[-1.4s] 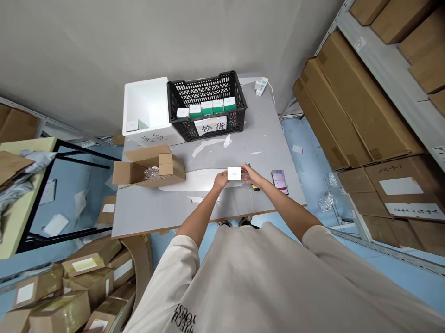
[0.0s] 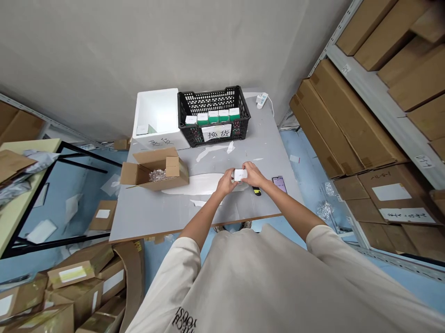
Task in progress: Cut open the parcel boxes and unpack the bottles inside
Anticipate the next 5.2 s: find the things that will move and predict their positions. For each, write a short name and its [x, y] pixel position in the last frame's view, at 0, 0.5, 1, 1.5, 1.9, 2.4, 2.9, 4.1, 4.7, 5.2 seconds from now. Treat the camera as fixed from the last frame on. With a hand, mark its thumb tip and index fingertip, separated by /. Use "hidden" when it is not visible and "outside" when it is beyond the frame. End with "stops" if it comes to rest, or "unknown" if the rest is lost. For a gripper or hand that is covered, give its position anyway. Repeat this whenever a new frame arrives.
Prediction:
cream bottle: hidden hidden hidden hidden [237, 174] [237, 174] [236, 172] [232, 156] [236, 157] [232, 157]
left hand: [237, 183]/[236, 168] [238, 180]/[236, 166] [238, 182]/[238, 171] [237, 182]/[234, 174] [237, 183]/[234, 171] [237, 185]/[234, 169] [236, 183]/[233, 165] [236, 166]/[231, 160] [236, 167]/[230, 154] [238, 167]/[230, 155]
right hand: [244, 179]/[242, 170] [241, 188]/[243, 186] [241, 180]/[239, 172] [241, 175]/[241, 171] [240, 176]/[242, 174] [237, 179]/[240, 175] [239, 175]/[240, 170] [238, 159]/[236, 150] [238, 161]/[235, 155] [238, 163]/[239, 157]

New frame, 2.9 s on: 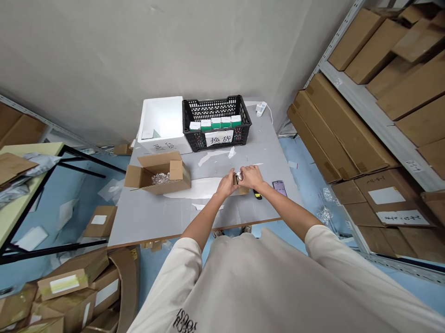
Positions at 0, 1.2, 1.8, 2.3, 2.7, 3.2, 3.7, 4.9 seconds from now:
cream bottle: [239, 176] [236, 160] [240, 160] [236, 161] [236, 161] [238, 162] [237, 163] [235, 163]
left hand: [239, 187]/[236, 169] [239, 169]/[235, 163] [240, 170]/[234, 158] [241, 171]/[234, 159] [237, 169]/[231, 156] [241, 171]/[234, 157] [240, 171]/[235, 158] [230, 161]/[231, 159]
right hand: [242, 178]/[243, 174] [242, 163]/[240, 155] [242, 164]/[238, 159] [242, 166]/[242, 161] [242, 165]/[239, 160] [238, 168]/[241, 161] [240, 168]/[241, 162] [240, 162]/[236, 158]

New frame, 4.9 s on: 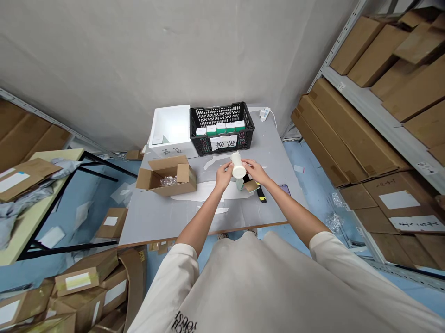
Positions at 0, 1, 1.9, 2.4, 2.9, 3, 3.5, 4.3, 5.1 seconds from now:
cream bottle: [238, 166] [229, 168] [242, 161] [255, 162] [248, 167] [247, 167] [245, 169] [246, 170] [245, 179]
left hand: [233, 163]/[234, 162] [235, 178]/[228, 168] [240, 172]/[236, 159] [243, 181]/[245, 175] [237, 183]/[240, 179] [236, 183]/[239, 178] [238, 182]/[235, 179] [234, 183]/[234, 178] [235, 185]/[236, 179]
right hand: [242, 164]/[239, 161] [237, 177]/[236, 162] [245, 166]/[247, 151] [256, 163]/[261, 151] [250, 167]/[255, 156] [250, 167]/[255, 157] [248, 169]/[252, 158] [248, 172]/[251, 160] [244, 185]/[245, 175]

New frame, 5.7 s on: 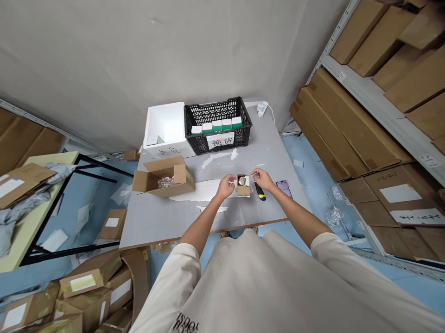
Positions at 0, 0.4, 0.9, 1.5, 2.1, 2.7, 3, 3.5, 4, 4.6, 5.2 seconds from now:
small green and white product box: [243, 186] [244, 183] [244, 182] [244, 183] [243, 181] [243, 181] [243, 182] [242, 180] [193, 144] [150, 129] [161, 138]
left hand: [232, 186]/[236, 179] [240, 186]/[240, 181] [239, 183]/[240, 175] [239, 183]/[240, 174] [238, 182]/[241, 174] [238, 182]/[241, 175] [239, 182]/[240, 175] [238, 185]/[238, 176] [186, 154]/[187, 143] [144, 151]/[147, 143] [145, 156]/[150, 150]
right hand: [255, 177]/[250, 175] [252, 186]/[248, 179] [249, 177]/[246, 176] [249, 177]/[247, 176] [250, 176]/[245, 175] [244, 181]/[242, 176] [244, 189]/[242, 176] [243, 186]/[242, 176] [195, 154]/[193, 140] [152, 135]/[149, 125] [159, 142]/[162, 138]

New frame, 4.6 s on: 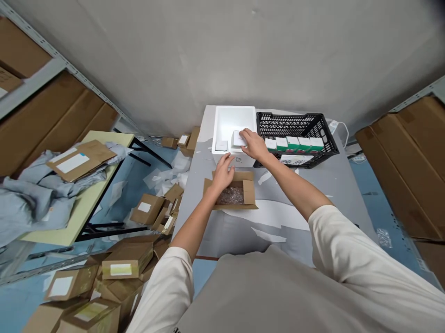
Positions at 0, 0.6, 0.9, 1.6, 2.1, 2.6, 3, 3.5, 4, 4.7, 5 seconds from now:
open cardboard box with bubble wrap: [232, 192] [231, 195] [232, 194] [230, 188] [234, 186] [234, 184] [219, 193] [178, 211] [175, 239] stops
left hand: [233, 165]/[236, 156] [224, 167]/[228, 161] [224, 170]/[228, 164] [220, 200]/[207, 188] [224, 204]/[215, 187] [222, 208]/[218, 203] [208, 241]/[203, 235] [140, 301]/[128, 299] [94, 319]/[93, 308] outside outside
right hand: [240, 146]/[239, 135] [232, 150]/[233, 145] [238, 154]/[237, 150] [256, 191]/[254, 187] [257, 191]/[252, 194] [254, 206]/[253, 196] [244, 225]/[240, 217] [181, 262]/[175, 256] [135, 268]/[132, 260] [114, 303]/[110, 303] outside

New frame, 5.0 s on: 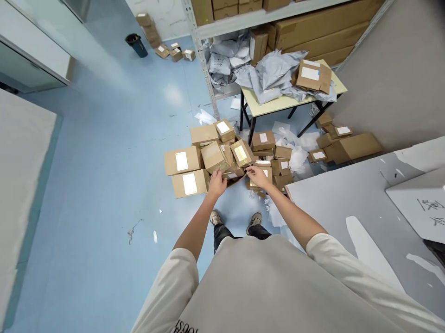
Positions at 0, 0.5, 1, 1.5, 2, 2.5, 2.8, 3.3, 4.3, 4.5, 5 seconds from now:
sealed parcel box with white label: [190, 183] [193, 184] [195, 184] [196, 185] [236, 182] [320, 212] [344, 225] [355, 225] [362, 227] stops
left hand: [225, 179]/[226, 171] [181, 189]/[182, 182] [178, 194]/[177, 190] [175, 196]/[175, 192] [219, 195]/[217, 183] [310, 224]/[313, 210] [339, 232]/[345, 221] [355, 222]/[362, 214] [278, 224]/[281, 212] [254, 217]/[257, 205] [197, 199]/[199, 191]
right hand: [249, 173]/[245, 170] [203, 185]/[203, 182] [193, 188]/[196, 186] [195, 190]/[197, 190] [244, 198]/[246, 193] [343, 249]/[347, 242] [373, 264]/[377, 259] [377, 250]/[386, 249] [302, 232]/[302, 224] [275, 223]/[275, 215] [215, 200]/[215, 195]

